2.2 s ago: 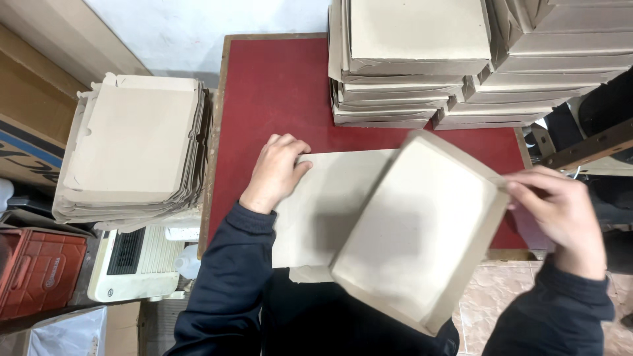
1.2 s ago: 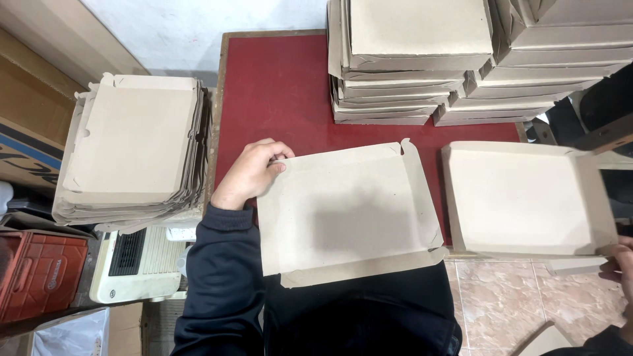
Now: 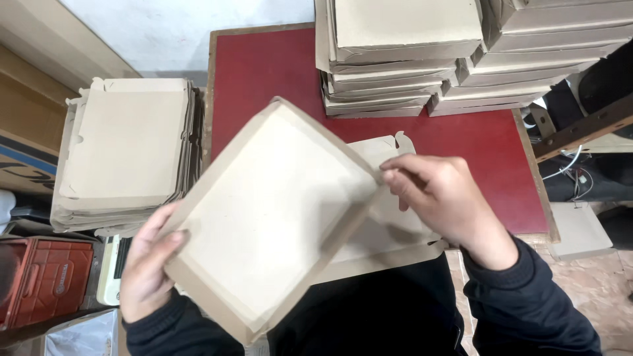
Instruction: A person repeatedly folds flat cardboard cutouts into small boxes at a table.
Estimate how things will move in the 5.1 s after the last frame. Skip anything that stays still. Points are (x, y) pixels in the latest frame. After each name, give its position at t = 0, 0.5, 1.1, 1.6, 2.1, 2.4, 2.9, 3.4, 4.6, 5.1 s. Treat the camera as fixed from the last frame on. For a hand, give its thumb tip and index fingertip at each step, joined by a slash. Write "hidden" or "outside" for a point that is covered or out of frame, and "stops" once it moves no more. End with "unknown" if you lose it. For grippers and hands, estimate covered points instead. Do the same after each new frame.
folded cardboard tray (box base): (272, 218) (214, 118) (269, 93) stops
cardboard cutout (box lid): (374, 225) (343, 212) (345, 213) (353, 216) stops
left hand: (175, 232)/(181, 201) (159, 161)/(156, 149) (304, 159)/(305, 138) (357, 163)/(368, 153) (360, 157)/(370, 161) (365, 157)/(373, 163) (364, 157)/(375, 164) (364, 157)/(377, 162) (365, 156)/(380, 159) (362, 155)/(378, 154)
right hand: (388, 173)/(379, 174) (409, 163)/(415, 150) (413, 160)/(413, 156) (424, 157)/(417, 159) (410, 155)/(407, 156) (405, 159)/(407, 156) (402, 158)/(406, 161) (403, 157)/(406, 161) (405, 160)/(408, 162) (411, 148)/(412, 152)

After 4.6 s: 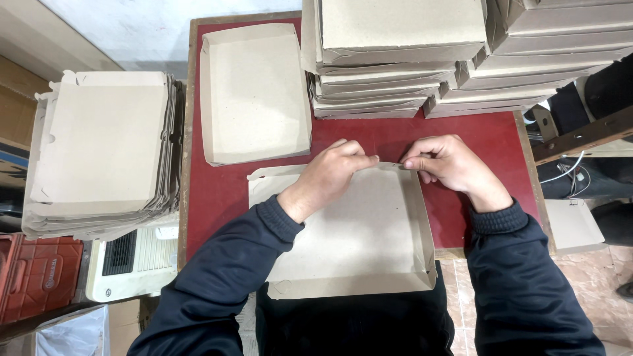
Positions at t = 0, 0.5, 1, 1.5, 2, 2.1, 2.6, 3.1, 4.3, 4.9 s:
cardboard cutout (box lid): (343, 230) (343, 228) (352, 213) (354, 235) (354, 239) (354, 239) (354, 240) (373, 233) (365, 215) (359, 214)
left hand: (360, 162)/(375, 165) (356, 160)/(373, 158) (296, 169)/(305, 146) (320, 152)/(323, 137) (358, 149)/(362, 154) (358, 149)/(363, 155) (359, 149)/(363, 158) (339, 144)/(347, 148) (285, 220)/(280, 206) (290, 217)/(278, 203)
right hand: (401, 166)/(404, 168) (408, 153)/(409, 157) (441, 124)/(432, 133) (422, 157)/(415, 155) (412, 156)/(409, 156) (411, 155)/(408, 155) (405, 153)/(405, 154) (419, 142)/(417, 151) (437, 147)/(427, 145) (435, 154)/(427, 145)

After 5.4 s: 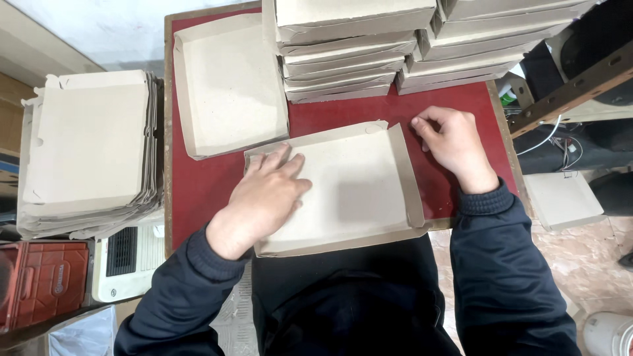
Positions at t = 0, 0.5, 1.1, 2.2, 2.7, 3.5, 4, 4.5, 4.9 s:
folded cardboard tray (box base): (230, 86) (230, 86) (230, 86) (230, 86) (230, 86) (221, 96) (245, 189) (162, 163) (162, 163)
cardboard cutout (box lid): (336, 190) (348, 196) (359, 213) (349, 225) (349, 226) (373, 184) (286, 115) (242, 208) (313, 191)
left hand: (292, 206)/(304, 191) (323, 243)/(322, 193) (351, 209)/(346, 179) (323, 147)/(320, 149) (323, 146)/(322, 150) (233, 166)/(222, 163) (306, 247)/(302, 229) (215, 275)/(164, 265) (168, 177)/(155, 154)
right hand: (416, 122)/(413, 127) (446, 102)/(441, 121) (400, 130)/(398, 117) (386, 139)/(383, 136) (386, 138)/(383, 137) (472, 138)/(466, 125) (453, 93)/(431, 103) (275, 174)/(279, 119) (328, 143)/(322, 130)

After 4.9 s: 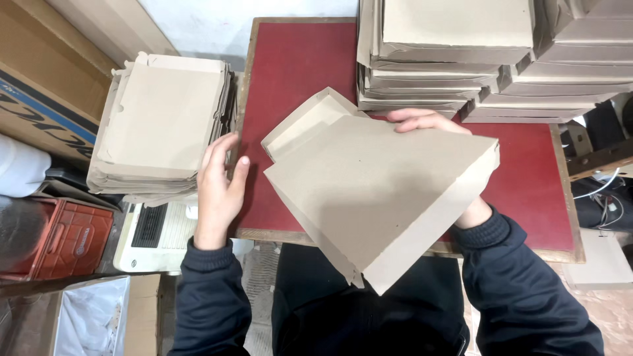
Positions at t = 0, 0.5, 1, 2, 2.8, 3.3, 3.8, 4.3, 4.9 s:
folded cardboard tray (box base): (318, 119) (340, 128) (410, 244) (355, 177) hidden hidden hidden hidden hidden
cardboard cutout (box lid): (381, 193) (404, 204) (431, 208) (432, 201) (420, 180) (419, 169) (417, 167) (412, 169) (408, 173)
left hand: (243, 157)/(236, 135) (287, 178)/(288, 164) (323, 231)/(325, 197) (355, 240)/(334, 209) (369, 235)/(355, 220) (450, 253)/(466, 241) (464, 252)/(476, 243) (467, 247)/(473, 242) (470, 241)/(469, 245)
right hand: (406, 151)/(399, 138) (437, 167)/(425, 146) (458, 171)/(439, 143) (515, 201)/(537, 162) (524, 165)/(516, 150) (523, 161)/(504, 148) (520, 175)/(511, 150) (491, 222)/(496, 201) (484, 230)/(492, 215)

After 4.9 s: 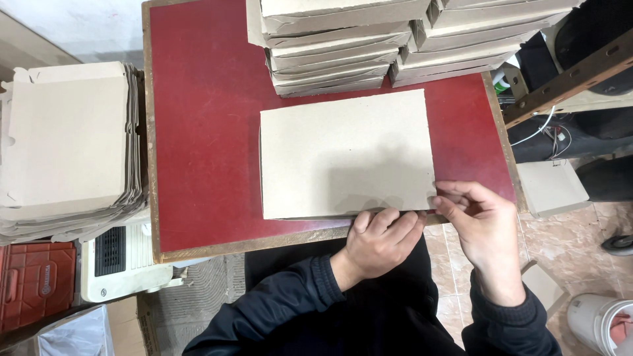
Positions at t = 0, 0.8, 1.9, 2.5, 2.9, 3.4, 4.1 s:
folded cardboard tray (box base): hidden hidden hidden (361, 152) (377, 192) (461, 185) hidden
cardboard cutout (box lid): (347, 156) (339, 159) (333, 163) (356, 197) (376, 216) (456, 216) (476, 198)
left hand: (417, 219)/(417, 221) (418, 215)/(420, 218) (321, 183)/(320, 161) (264, 210)/(225, 182) (284, 245)/(245, 214) (430, 229)/(456, 183) (455, 162)/(442, 171)
right hand: (432, 202)/(438, 184) (425, 196)/(431, 184) (409, 202)/(416, 174) (483, 197)/(468, 166) (509, 221)/(509, 171) (493, 232)/(506, 197) (475, 212)/(481, 190)

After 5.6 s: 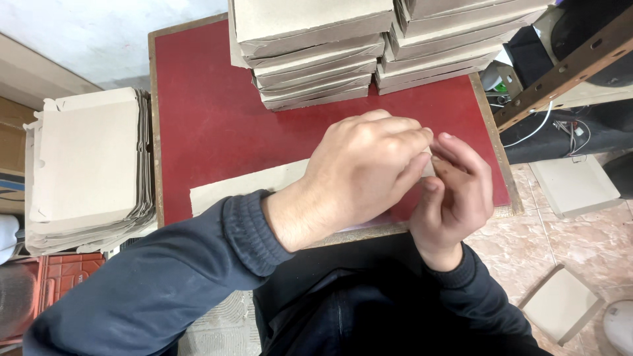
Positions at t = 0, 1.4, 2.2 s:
cardboard cutout (box lid): (282, 180) (340, 183) (321, 15)
left hand: (419, 146)/(407, 163) (240, 225)/(232, 199) (287, 172)/(214, 42)
right hand: (437, 182)/(432, 159) (444, 192)/(431, 160) (406, 119)/(467, 71)

